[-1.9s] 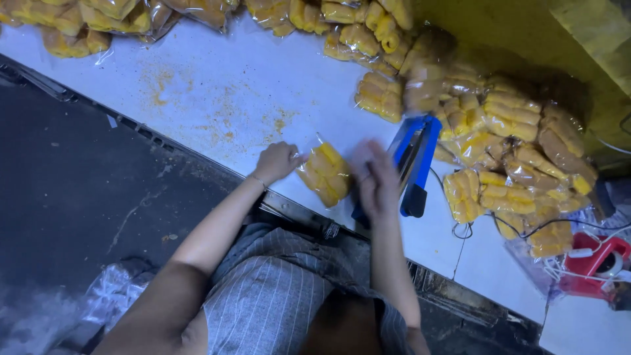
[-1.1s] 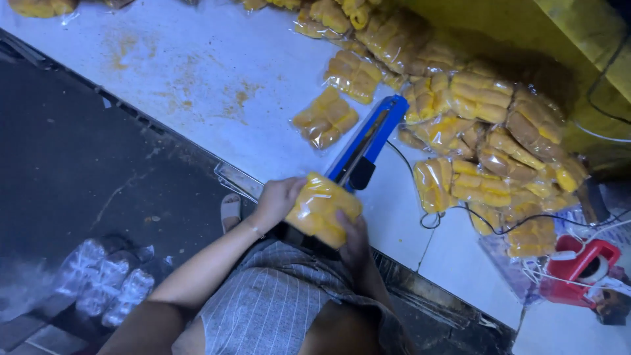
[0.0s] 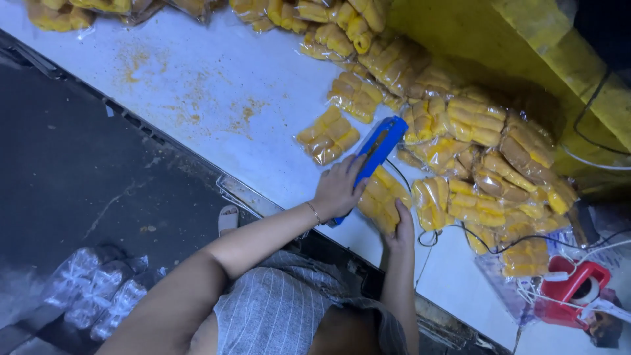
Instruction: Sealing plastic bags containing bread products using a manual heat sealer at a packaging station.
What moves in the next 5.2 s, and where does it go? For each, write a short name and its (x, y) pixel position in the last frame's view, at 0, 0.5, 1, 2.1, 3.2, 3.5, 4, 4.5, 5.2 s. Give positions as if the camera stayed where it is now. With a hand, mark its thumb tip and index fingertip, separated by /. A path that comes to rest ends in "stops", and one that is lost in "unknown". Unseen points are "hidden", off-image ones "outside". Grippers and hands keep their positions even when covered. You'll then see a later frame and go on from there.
bag of bread rolls: (383, 198) (486, 91) (470, 75) stops
bag of bread rolls: hidden outside (325, 86) (377, 198) (536, 103) stops
bag of bread rolls: (370, 12) (370, 12) (370, 12) hidden (354, 10) (307, 133) (368, 205) (381, 193) (391, 199)
left hand: (368, 180)/(366, 156) outside (314, 103)/(311, 107) (371, 174)/(368, 154) (360, 24)/(353, 34) (292, 110)/(293, 117) (350, 171)/(346, 176) (375, 171)/(371, 152) (378, 179)/(381, 162)
right hand: (395, 190)/(392, 191) (455, 207)/(467, 202) (325, 186)/(303, 171) (401, 194)/(399, 192) (377, 239)/(372, 224) (323, 189)/(313, 175) (391, 197)/(383, 196) (405, 184)/(398, 179) (413, 193)/(406, 187)

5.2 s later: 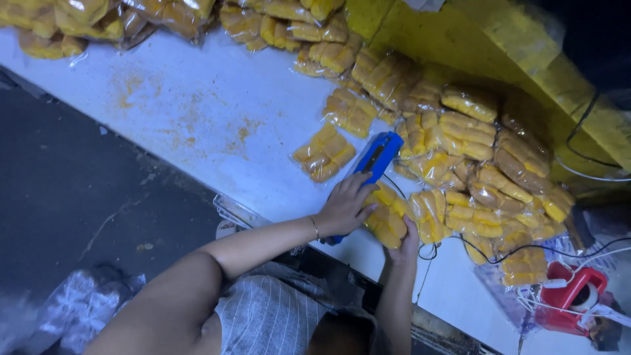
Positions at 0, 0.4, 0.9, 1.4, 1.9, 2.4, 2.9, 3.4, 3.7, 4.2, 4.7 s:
bag of bread rolls: (387, 215) (504, 132) (476, 103) stops
bag of bread rolls: (329, 55) (325, 60) (284, 191) (363, 223) (383, 204) (379, 206) (432, 205) (526, 115) stops
bag of bread rolls: hidden hidden (338, 40) (338, 40) (338, 40) (338, 40) (338, 40) (347, 81) (294, 200) (373, 216) (381, 206)
left hand: (374, 201)/(376, 184) (330, 64)/(327, 79) (279, 167)/(284, 170) (339, 200)/(340, 203) (380, 187)/(376, 164) (364, 194)/(363, 179) (361, 130)/(368, 119) (345, 60)/(346, 65) (290, 159)/(293, 169) (354, 188)/(349, 192) (364, 187)/(356, 173)
right hand: (408, 210)/(402, 204) (457, 262)/(482, 257) (312, 211)/(302, 201) (380, 215)/(384, 209) (403, 199)/(401, 192) (400, 200)/(401, 195) (456, 210)/(452, 209) (294, 248)/(300, 238) (304, 215)/(310, 201) (391, 213)/(392, 213) (399, 197)/(400, 198)

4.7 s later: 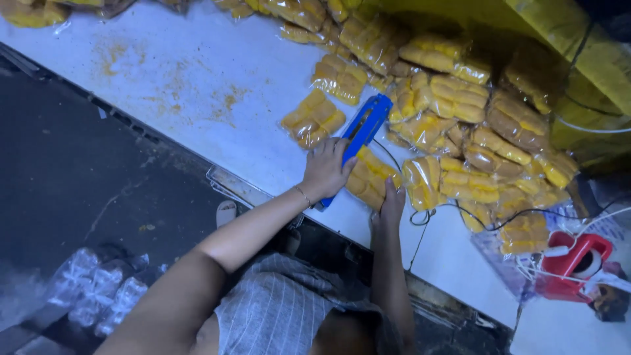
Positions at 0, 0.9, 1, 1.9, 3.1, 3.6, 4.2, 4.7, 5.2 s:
bag of bread rolls: (373, 178) (493, 96) (473, 81) stops
bag of bread rolls: hidden outside outside outside (325, 213) (369, 177) (367, 175) (401, 204) (445, 239)
left hand: (354, 157)/(347, 144) (350, 38)/(361, 24) (346, 40)/(358, 24) (341, 34)/(341, 37) (316, 189)/(311, 200) (357, 123)/(354, 128) (353, 147)/(347, 135) (343, 112)/(350, 110) (284, 9)/(279, 16)
right hand: (390, 167)/(392, 170) (440, 205)/(457, 196) (387, 226)/(393, 221) (291, 252)/(285, 248) (345, 206)/(348, 202) (383, 171)/(389, 171) (384, 166)/(388, 169) (409, 196)/(415, 193) (405, 227)/(419, 232)

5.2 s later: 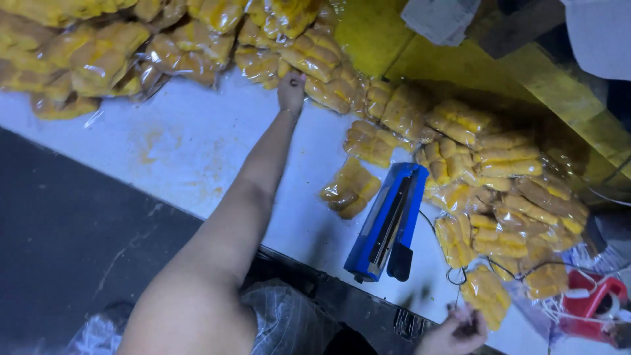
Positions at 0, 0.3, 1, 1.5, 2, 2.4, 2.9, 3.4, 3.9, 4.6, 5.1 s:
blue heat sealer: (387, 223) (387, 223) (387, 223) (395, 209) (385, 209) (387, 215) (387, 215) (387, 215) (393, 215) (387, 214) (395, 218)
bag of bread rolls: (293, 72) (316, 138) (366, 267) (408, 227) (408, 233) (428, 259) (486, 281) stops
bag of bread rolls: (314, 54) (304, 58) (306, 129) (306, 129) (306, 129) (306, 129) (314, 206) (388, 251) (403, 232) (410, 244) (474, 288)
left hand: (306, 73)/(302, 80) (295, 126)/(294, 130) (360, 230)/(350, 239) (404, 217)/(399, 194) (402, 229)/(405, 208) (310, 146)/(294, 126) (319, 192)/(306, 201) (361, 251)/(355, 252) (404, 227)/(395, 201) (400, 233)/(406, 213) (311, 105)/(311, 106)
right hand: (461, 308)/(475, 312) (331, 244)/(327, 230) (387, 258)/(391, 248) (425, 220)/(430, 215) (425, 224)/(431, 219) (453, 260)/(457, 258) (372, 275)/(364, 266) (409, 246)/(412, 237) (423, 228)/(425, 223) (424, 232)/(425, 228) (492, 301)/(491, 300)

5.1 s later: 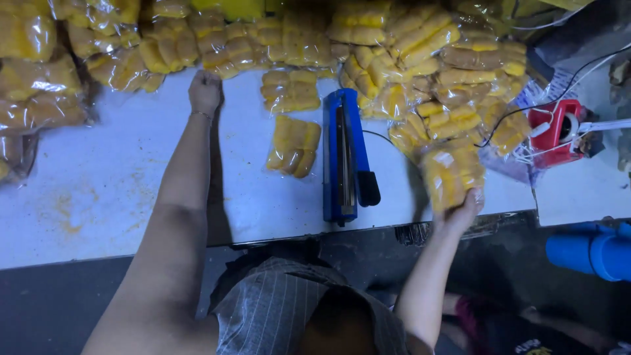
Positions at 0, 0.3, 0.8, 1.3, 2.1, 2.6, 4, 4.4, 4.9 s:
bag of bread rolls: (452, 176) (454, 128) (454, 128) (454, 128) (454, 128) (454, 128) hidden hidden hidden
bag of bread rolls: (233, 54) (226, 50) (252, 136) (358, 198) (376, 160) (407, 155) (433, 122) stops
bag of bread rolls: hidden hidden (303, 32) (303, 32) (303, 32) (303, 32) (290, 113) stops
bag of bread rolls: hidden hidden (258, 36) (258, 36) (258, 36) (258, 36) (258, 36) (255, 26) (301, 218)
left hand: (220, 79)/(220, 80) (212, 69)/(203, 71) (227, 124)/(229, 134) (329, 211)/(316, 201) (360, 163)/(352, 140) (315, 115)/(306, 111) (246, 82)/(224, 74) (253, 30)/(247, 41) (278, 230)/(275, 229)
right hand: (469, 180)/(470, 179) (428, 181)/(421, 180) (336, 239)/(323, 234) (368, 197)/(379, 169) (381, 160)/(393, 133) (423, 150)/(435, 135) (417, 188)/(422, 173) (396, 225)/(394, 216) (306, 197)/(296, 196)

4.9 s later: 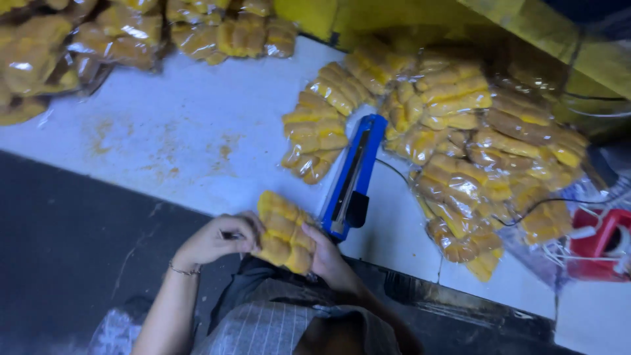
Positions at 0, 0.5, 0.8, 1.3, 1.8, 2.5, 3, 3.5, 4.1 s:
bag of bread rolls: (286, 233) (365, 216) (384, 191) (388, 194) (489, 139) (427, 52) stops
bag of bread rolls: (243, 36) (243, 36) (243, 36) (243, 36) (243, 36) (271, 184) (293, 224) (296, 219) (262, 227)
left hand: (255, 233)/(253, 231) (340, 189)/(333, 194) (373, 176)/(369, 155) (367, 184)/(362, 163) (284, 85)/(282, 79) (245, 147)/(244, 153) (276, 204)/(275, 195) (262, 205)/(264, 203) (210, 214)/(217, 209)
right hand: (298, 214)/(290, 210) (374, 211)/(381, 204) (392, 184)/(396, 179) (392, 183)/(405, 177) (488, 160)/(490, 157) (285, 197)/(288, 184) (307, 232)/(314, 215) (322, 247)/(317, 217) (246, 206)/(246, 212)

